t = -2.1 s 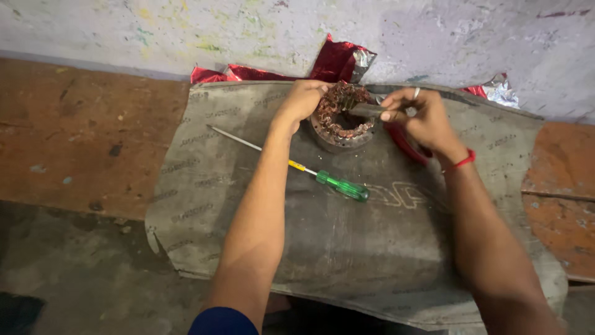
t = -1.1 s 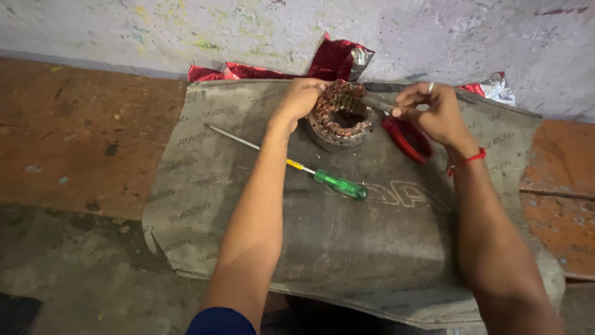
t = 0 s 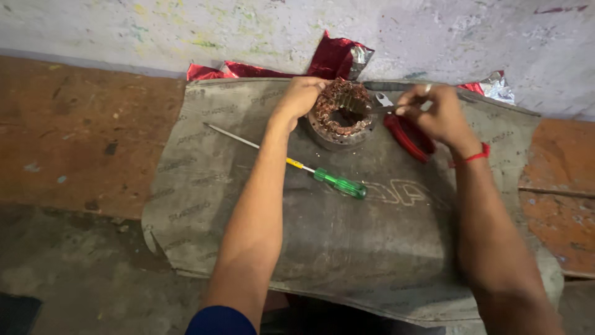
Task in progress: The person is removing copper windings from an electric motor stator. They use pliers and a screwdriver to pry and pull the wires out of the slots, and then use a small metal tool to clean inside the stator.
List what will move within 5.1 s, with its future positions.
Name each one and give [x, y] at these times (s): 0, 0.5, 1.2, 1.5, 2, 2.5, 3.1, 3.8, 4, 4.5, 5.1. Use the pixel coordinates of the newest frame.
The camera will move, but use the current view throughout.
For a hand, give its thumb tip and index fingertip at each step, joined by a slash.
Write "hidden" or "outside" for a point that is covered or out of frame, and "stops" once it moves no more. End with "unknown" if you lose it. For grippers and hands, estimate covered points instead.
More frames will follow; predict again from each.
yellow-handled utility knife: [390, 110] [383, 107] [376, 106] [370, 103] [376, 96] [382, 97] [389, 95] [384, 101] [376, 103] [384, 101] [387, 102]
right hand: [399, 110]/[401, 105] [390, 107]/[392, 103] [379, 109]/[382, 103] [377, 104]/[378, 98] [381, 99]/[383, 95] [384, 100]/[384, 97] [392, 98]/[392, 93] [391, 104]/[391, 99] [381, 107]/[381, 103] [389, 104]/[391, 100] [390, 104]/[391, 102]

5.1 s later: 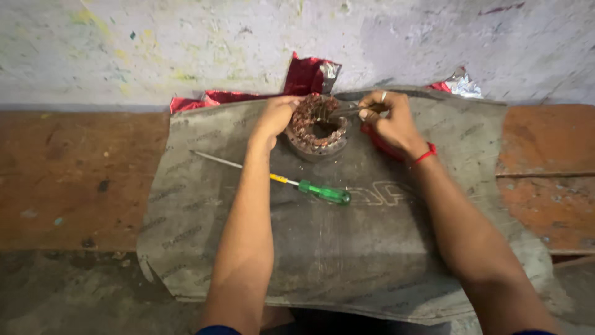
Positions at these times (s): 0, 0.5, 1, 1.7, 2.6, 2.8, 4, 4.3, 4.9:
yellow-handled utility knife: [359, 110] [364, 107] [367, 106] [360, 115] [346, 120] [352, 117] [351, 121] stops
left hand: [298, 101]/[306, 100] [297, 101]/[305, 99] [299, 97]/[303, 99] [315, 93]/[315, 98] stops
right hand: [362, 112]/[363, 110] [369, 110]/[370, 106] [372, 107]/[373, 104] [363, 115]/[364, 113] [346, 124]/[345, 117] [352, 120]/[352, 115] [350, 124]/[350, 119] stops

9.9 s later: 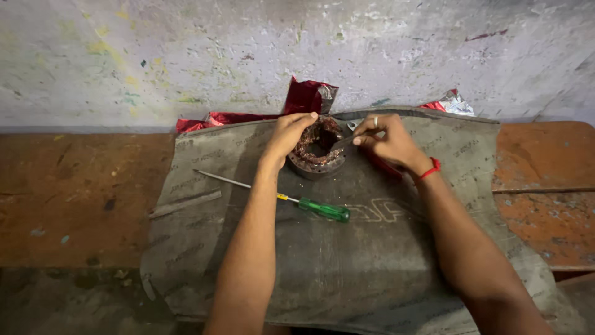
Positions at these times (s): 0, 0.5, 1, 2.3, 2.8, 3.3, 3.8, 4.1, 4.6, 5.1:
yellow-handled utility knife: [356, 138] [360, 134] [362, 129] hidden hidden hidden hidden [416, 132] stops
flat metal blade with a hole: [186, 205] [186, 205] [186, 205] [186, 205] [169, 218] hidden hidden hidden [331, 131] [355, 134]
left hand: [315, 116]/[316, 117] [315, 115]/[316, 117] [315, 116]/[317, 118] [317, 114]/[314, 112] [229, 210]/[229, 186] [219, 198]/[221, 178] [216, 197]/[229, 181] [258, 151]/[269, 133] [328, 96]/[328, 71] [324, 105]/[320, 92]
right hand: [356, 141]/[356, 136] [362, 137]/[362, 132] [365, 133]/[365, 130] [376, 123]/[387, 128] [377, 116]/[384, 118] [376, 118]/[379, 118] [374, 120]/[378, 117] [373, 112]/[374, 106] [350, 128]/[354, 107] [355, 139]/[344, 131]

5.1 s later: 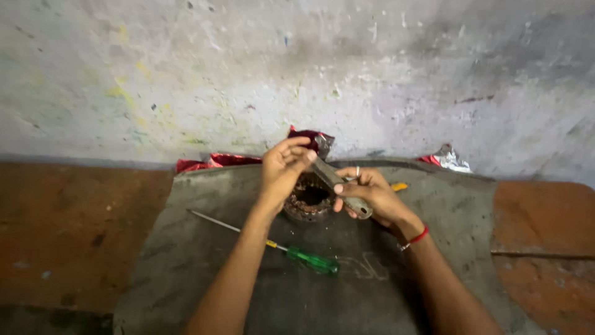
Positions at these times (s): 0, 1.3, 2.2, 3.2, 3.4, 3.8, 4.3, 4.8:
flat metal blade with a hole: [338, 185] [356, 181] [351, 183] [345, 187] [341, 187] [344, 187] [344, 187] [349, 185]
left hand: [311, 154]/[309, 141] [298, 165]/[300, 162] [297, 166]/[299, 164] [298, 165]/[301, 164] [298, 165]/[300, 164] [300, 165]/[302, 163] [297, 164]/[301, 161] [295, 164]/[300, 160]
right hand: [340, 189]/[330, 180] [340, 182]/[339, 179] [346, 187]/[343, 178] [343, 192]/[336, 182] [338, 191]/[333, 182] [341, 191]/[336, 182] [340, 192]/[334, 183] [346, 188]/[342, 180]

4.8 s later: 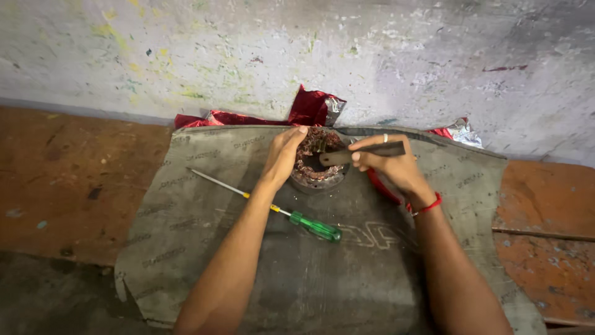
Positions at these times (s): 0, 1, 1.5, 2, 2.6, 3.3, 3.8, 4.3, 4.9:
flat metal blade with a hole: [363, 154] [363, 155] [358, 156] [358, 156] [361, 152] [355, 159] [366, 134] [332, 166] hidden
left hand: [302, 129]/[306, 125] [305, 128]/[309, 128] [304, 128]/[307, 127] [304, 127]/[308, 127] [305, 128]/[308, 127] [305, 128]/[310, 131] [304, 128]/[309, 129] [297, 123]/[311, 128] [283, 118]/[310, 127]
right hand: [356, 157]/[353, 148] [358, 159]/[353, 150] [356, 161]/[349, 151] [354, 161]/[348, 151] [357, 157]/[351, 147] [348, 167]/[344, 160] [358, 139]/[354, 137] [336, 175]/[331, 166] [334, 178]/[321, 170]

